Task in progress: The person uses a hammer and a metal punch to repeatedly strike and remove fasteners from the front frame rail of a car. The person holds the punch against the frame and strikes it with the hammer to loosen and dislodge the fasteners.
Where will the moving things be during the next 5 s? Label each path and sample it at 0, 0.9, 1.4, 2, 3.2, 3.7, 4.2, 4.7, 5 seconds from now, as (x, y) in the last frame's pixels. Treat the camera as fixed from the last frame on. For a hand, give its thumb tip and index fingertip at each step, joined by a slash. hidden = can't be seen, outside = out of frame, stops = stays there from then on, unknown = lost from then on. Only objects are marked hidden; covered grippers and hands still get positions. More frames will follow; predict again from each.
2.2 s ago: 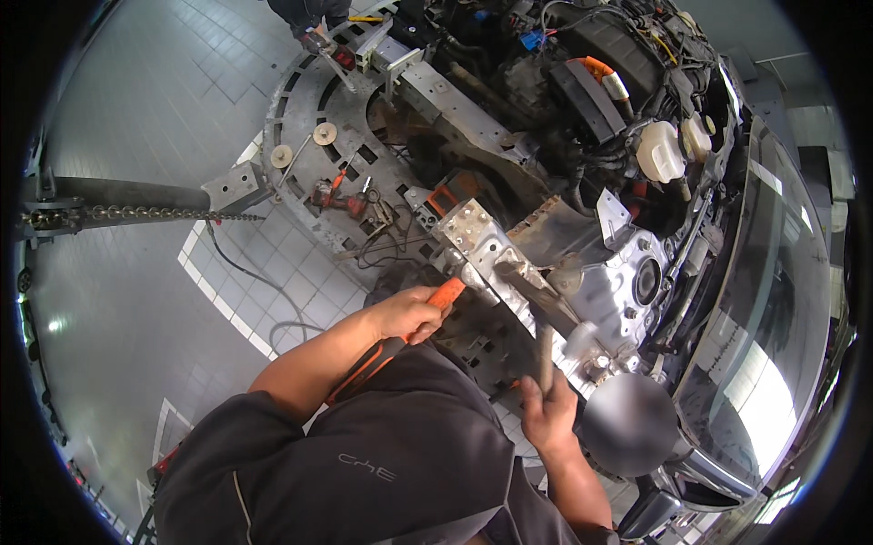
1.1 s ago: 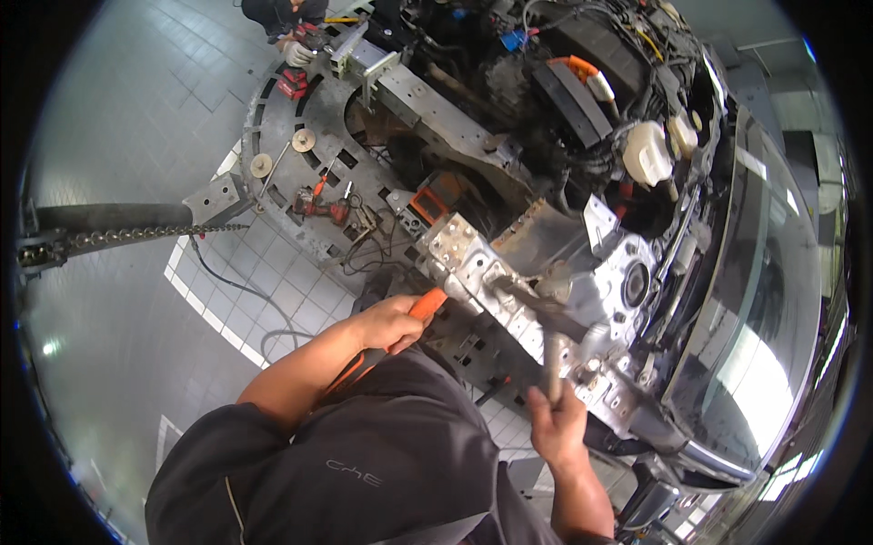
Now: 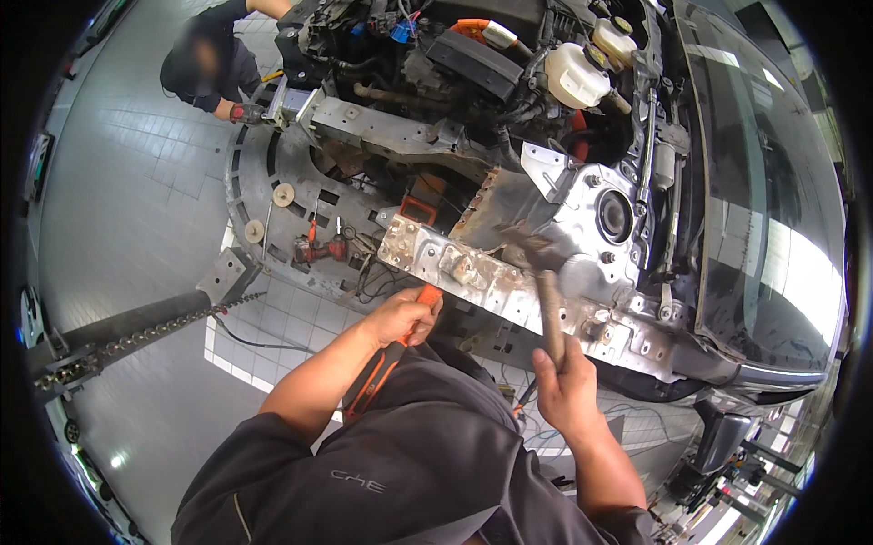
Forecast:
orange-handled ball-peen hammer: (426, 300) (429, 304) (432, 309) (433, 310) (389, 288) (345, 294) (344, 308) (368, 263) (379, 263)
wooden-handled body hammer: (550, 311) (629, 143) (627, 142) (572, 244) (505, 275) (544, 321) (525, 339) (521, 328) (490, 320)
left hand: (430, 318)/(432, 316) (438, 320)/(432, 330) (439, 323)/(436, 333) (440, 323)/(434, 330) (393, 307)/(393, 308) (347, 310)/(341, 297) (357, 319)/(346, 309) (388, 274)/(372, 267) (389, 278)/(372, 272)
right hand: (537, 355)/(549, 343) (646, 183)/(638, 210) (623, 192)/(617, 216) (575, 284)/(581, 304) (500, 321)/(502, 329) (533, 372)/(542, 362) (521, 383)/(533, 378) (512, 374)/(522, 373) (473, 354)/(483, 355)

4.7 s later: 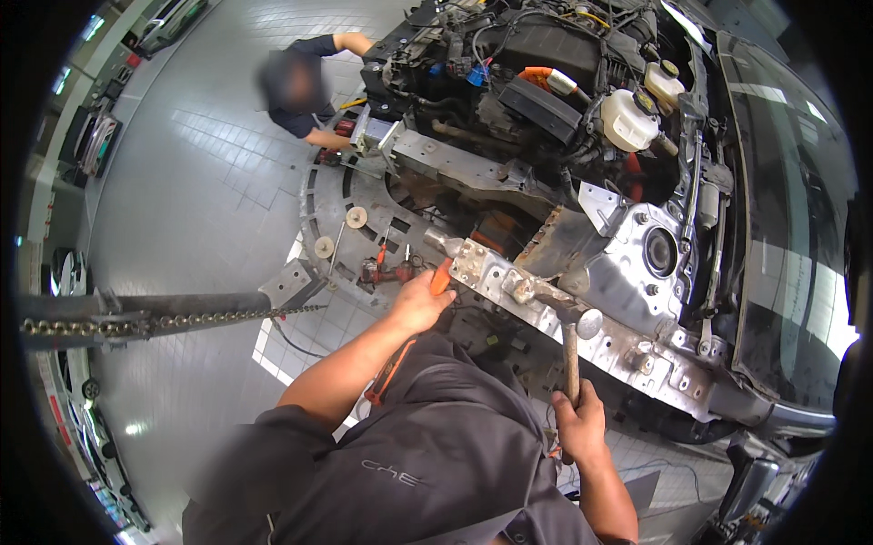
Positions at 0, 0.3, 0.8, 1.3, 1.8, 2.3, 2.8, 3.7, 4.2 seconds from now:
orange-handled ball-peen hammer: (438, 282) (448, 283) (454, 293) (451, 295) (454, 294) (447, 296) (454, 314) stops
wooden-handled body hammer: (570, 354) (542, 341) (587, 362) (528, 334) (594, 356) (529, 340) (539, 334) (553, 366) (625, 417)
left hand: (455, 294)/(441, 287) (456, 297)/(440, 291) (452, 305)/(443, 296) (447, 307)/(440, 300) (447, 308)/(440, 301) (443, 309)/(437, 301) (447, 329)/(442, 323) (455, 328)/(452, 329) (458, 332)/(457, 328)
right hand: (556, 396)/(565, 397) (523, 370)/(532, 373) (524, 370)/(535, 367) (521, 352)/(535, 366) (537, 359)/(540, 364) (512, 358)/(526, 369) (525, 363)/(521, 381) (538, 387)/(550, 395) (577, 414)/(570, 404)

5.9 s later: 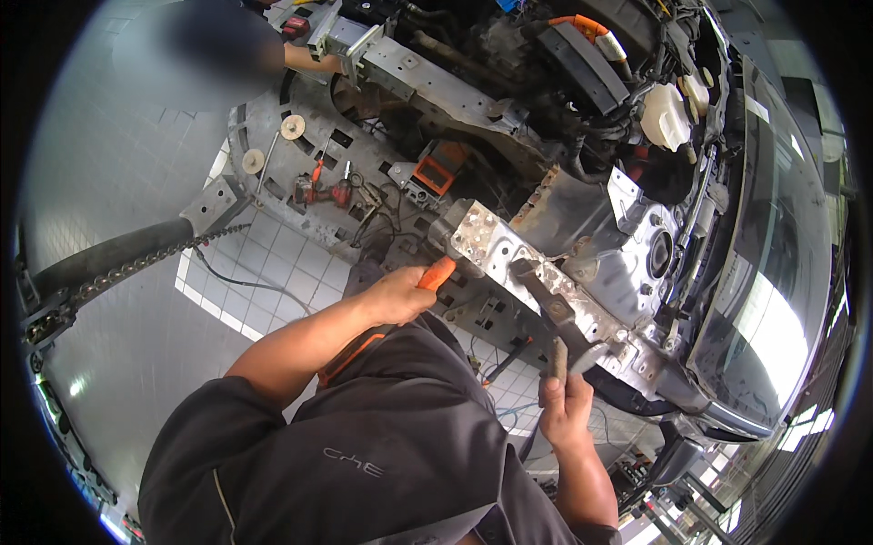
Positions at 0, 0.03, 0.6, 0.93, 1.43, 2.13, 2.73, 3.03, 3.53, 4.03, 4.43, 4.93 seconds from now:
orange-handled ball-peen hammer: (434, 277) (432, 276) (434, 277) (417, 262) (436, 276) (439, 280) (431, 267) (438, 269) (421, 265) (438, 267) (434, 267) (426, 254)
wooden-handled body hammer: (558, 354) (553, 350) (571, 351) (629, 396) (546, 344) (623, 379) (544, 319) (577, 370) (532, 332) (555, 342) (514, 321) (577, 329)
left hand: (430, 299)/(426, 300) (431, 299)/(426, 301) (431, 299)/(427, 297) (417, 289)/(412, 286) (432, 301)/(432, 299) (438, 305)/(430, 305) (428, 284)/(416, 269) (433, 286)/(419, 277) (418, 285)/(404, 273) (432, 291)/(417, 274) (425, 295)/(413, 276) (419, 284)/(407, 260)
right hand: (545, 379)/(545, 377) (539, 376)/(543, 376) (555, 387)/(556, 383) (606, 423)/(584, 385) (535, 365)/(543, 365) (598, 406)/(577, 372) (539, 345)/(538, 355) (525, 385)/(536, 369) (524, 351)/(536, 353) (523, 372)/(521, 364) (506, 338)/(513, 339) (557, 358)/(538, 355)

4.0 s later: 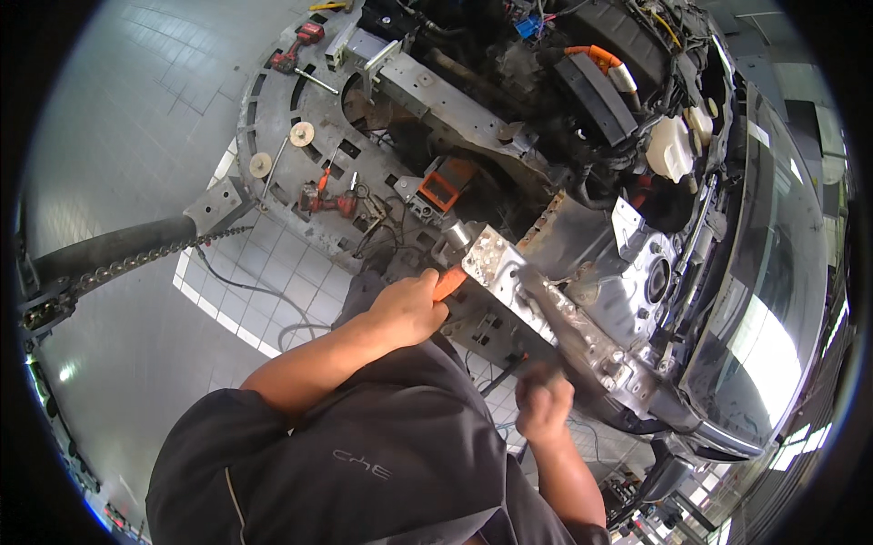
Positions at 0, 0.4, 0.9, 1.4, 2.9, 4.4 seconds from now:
orange-handled ball-peen hammer: (446, 285) (442, 285) (435, 273) (435, 275) (442, 262) (442, 265)
wooden-handled body hammer: (557, 361) (516, 340) (578, 350) (562, 358) (510, 352) (572, 292)
left hand: (439, 308)/(425, 291) (433, 312)/(421, 293) (427, 301)/(416, 277) (425, 301)/(412, 277) (435, 285)/(422, 267) (434, 285)/(426, 265)
right hand: (525, 389)/(523, 381) (508, 356)/(515, 357) (558, 377)/(540, 373) (537, 379)/(528, 371) (495, 360)/(504, 363) (548, 334)/(555, 336)

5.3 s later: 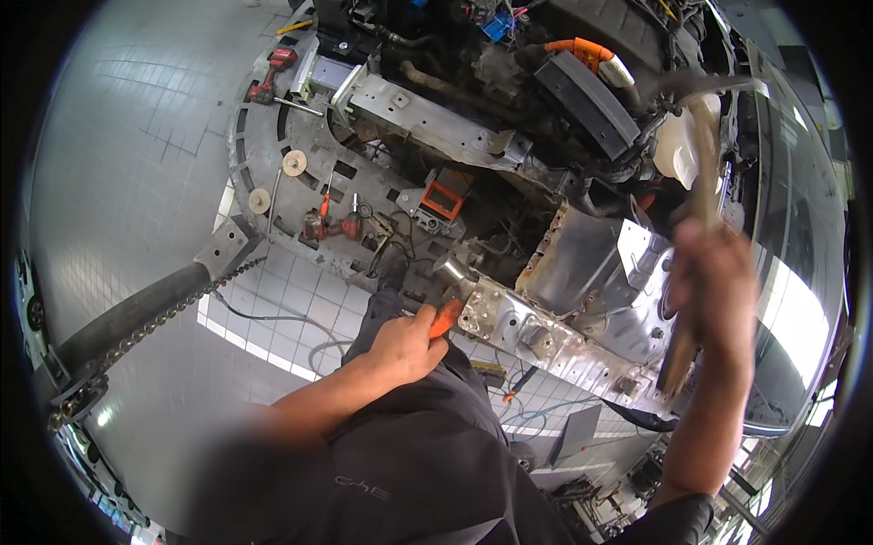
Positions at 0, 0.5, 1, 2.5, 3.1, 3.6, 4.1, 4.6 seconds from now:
orange-handled ball-peen hammer: (443, 320) (445, 332) (442, 332) (425, 308) (424, 311) (428, 319) (355, 306) (418, 341)
wooden-handled body hammer: (704, 191) (689, 179) (540, 290) (546, 254) (648, 200) (575, 305) (549, 433) (503, 423)
left hand: (440, 341)/(427, 320) (442, 350)/(430, 328) (440, 346)/(428, 328) (421, 326)/(409, 311) (420, 331)/(407, 319) (423, 337)/(411, 325) (358, 326)/(354, 319) (426, 344)/(407, 350)
right hand: (683, 228)/(676, 243) (660, 206)/(653, 219) (551, 309)/(560, 312) (541, 297)/(550, 304) (628, 236)/(624, 249) (574, 348)/(576, 355) (532, 450)/(541, 458) (499, 452)/(505, 450)

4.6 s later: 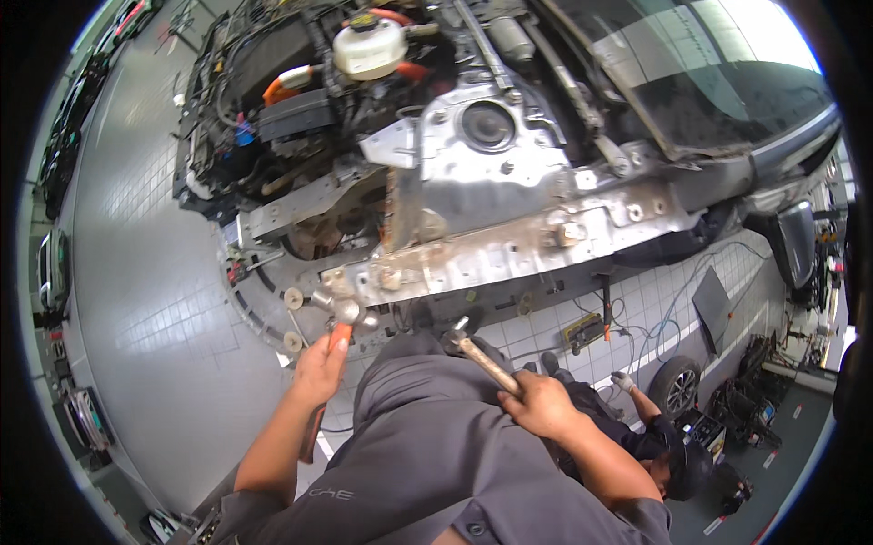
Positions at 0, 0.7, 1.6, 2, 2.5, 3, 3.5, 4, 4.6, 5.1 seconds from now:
orange-handled ball-peen hammer: (337, 342) (321, 319) (322, 314) (322, 312) stops
wooden-handled body hammer: (488, 365) (475, 366) (600, 302) (599, 271) (609, 294) (620, 298) (568, 282) (639, 154) (586, 173) (601, 227)
left hand: (337, 340)/(342, 354) (326, 322)/(322, 337) (327, 317)/(319, 330) (326, 316)/(317, 331) (336, 312)/(328, 323) stops
right hand: (502, 395)/(519, 390) (475, 407)/(486, 391) (570, 347)/(568, 330) (588, 323)/(571, 321) (603, 313)/(594, 326) (609, 325)/(585, 346) (566, 314)/(564, 334) (636, 221)/(642, 227) (605, 233)/(614, 226) (593, 276)/(602, 273)

